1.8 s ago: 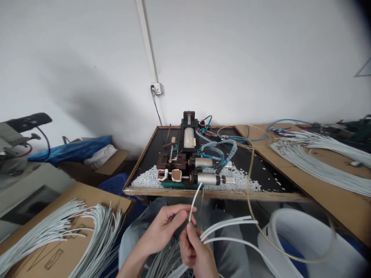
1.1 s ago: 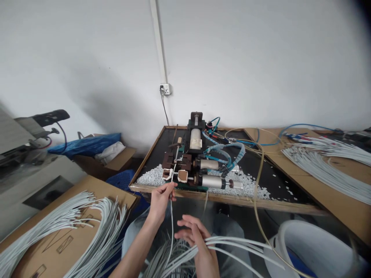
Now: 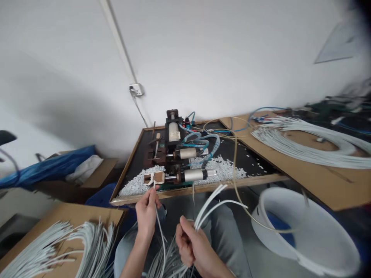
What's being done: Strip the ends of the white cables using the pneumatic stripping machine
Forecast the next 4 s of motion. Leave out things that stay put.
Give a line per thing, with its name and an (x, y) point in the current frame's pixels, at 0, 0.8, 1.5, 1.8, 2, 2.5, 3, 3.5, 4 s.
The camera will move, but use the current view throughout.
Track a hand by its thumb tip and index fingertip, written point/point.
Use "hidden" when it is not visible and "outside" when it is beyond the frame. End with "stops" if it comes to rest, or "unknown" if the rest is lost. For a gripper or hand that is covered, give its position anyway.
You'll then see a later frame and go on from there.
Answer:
bundle of white cables: (191, 236) (191, 234) (179, 243) (180, 233) (180, 233) (184, 230) (185, 235) (188, 243) (189, 244)
single white cable: (159, 220) (174, 213) hidden hidden hidden hidden hidden hidden hidden
single white cable: hidden hidden hidden hidden hidden (176, 208) (174, 212) (161, 217) (161, 217)
single white cable: hidden hidden hidden hidden hidden hidden (186, 208) (192, 213) (192, 213)
left hand: (156, 189)/(160, 187) (170, 200)/(173, 199) (177, 206)/(183, 216) (182, 210)/(186, 211) (184, 212)/(186, 212) (177, 199)/(181, 205) (170, 198)/(171, 205) (157, 190)/(160, 198) (158, 191)/(159, 200)
right hand: (181, 216)/(181, 246) (175, 223)/(183, 253) (168, 235)/(172, 258) (175, 225)/(180, 243) (176, 221)/(179, 238) (182, 215)/(173, 229) (183, 212)/(173, 214) (192, 214)/(181, 218) (192, 214)/(181, 220)

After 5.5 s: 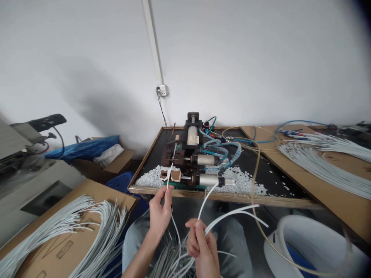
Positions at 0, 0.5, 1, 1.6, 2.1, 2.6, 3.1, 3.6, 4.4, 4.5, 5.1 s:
bundle of white cables: (197, 246) (191, 245) (190, 246) (190, 247) (192, 250) (201, 252) (198, 245) (191, 246) (174, 258) stops
single white cable: (199, 218) (185, 221) (171, 219) (172, 217) (172, 217) (168, 219) hidden hidden hidden hidden hidden
single white cable: hidden hidden hidden hidden hidden hidden hidden (185, 215) (177, 214) stops
left hand: (173, 191)/(177, 190) (186, 202)/(191, 210) (175, 184)/(177, 193) (172, 181)/(176, 187) (172, 180)/(175, 186) (167, 187)/(171, 188) (204, 231)/(213, 241) (183, 194)/(187, 197) (178, 188)/(177, 197) (177, 187)/(177, 196) (175, 185)/(175, 193)
right hand: (198, 221)/(186, 227) (192, 220)/(180, 223) (200, 218)/(187, 215) (202, 219)/(188, 216) (202, 220)/(188, 219) (206, 221)/(185, 233) (183, 232)/outside (193, 216)/(180, 219) (201, 216)/(187, 216) (201, 216)/(187, 216) (199, 216)/(185, 218)

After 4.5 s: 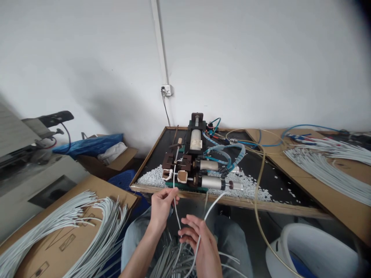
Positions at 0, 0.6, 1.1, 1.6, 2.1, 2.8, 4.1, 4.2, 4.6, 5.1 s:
single white cable: (203, 222) (202, 221) (202, 220) (203, 221) (204, 221) (182, 220) (174, 213) stops
left hand: (179, 188)/(178, 197) (177, 185)/(176, 194) (177, 185)/(176, 194) (176, 185)/(175, 194) (174, 185)/(176, 188) (187, 202)/(191, 212) (177, 191)/(180, 196) (176, 191)/(179, 197) (175, 193)/(178, 199) (174, 191)/(177, 196)
right hand: (202, 218)/(188, 217) (200, 218)/(185, 219) (200, 218)/(185, 220) (203, 220)/(187, 224) (202, 221)/(184, 223) (181, 226)/(161, 250) (229, 233)/(229, 231) (228, 239)/(227, 234) (228, 237)/(227, 229) (227, 236)/(226, 228)

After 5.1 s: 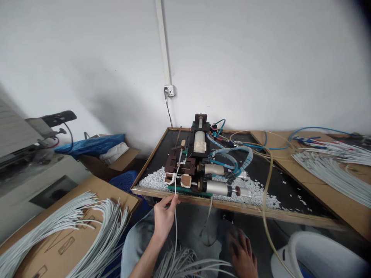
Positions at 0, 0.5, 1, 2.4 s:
bundle of white cables: (183, 266) (183, 266) (183, 266) outside
single white cable: (176, 218) (176, 218) (176, 220) (232, 244)
left hand: (177, 196)/(180, 201) (178, 195)/(181, 201) (178, 195)/(180, 203) (206, 246)/(211, 237)
right hand: (232, 244)/(231, 235) (232, 245)/(231, 235) (232, 245)/(231, 235) outside

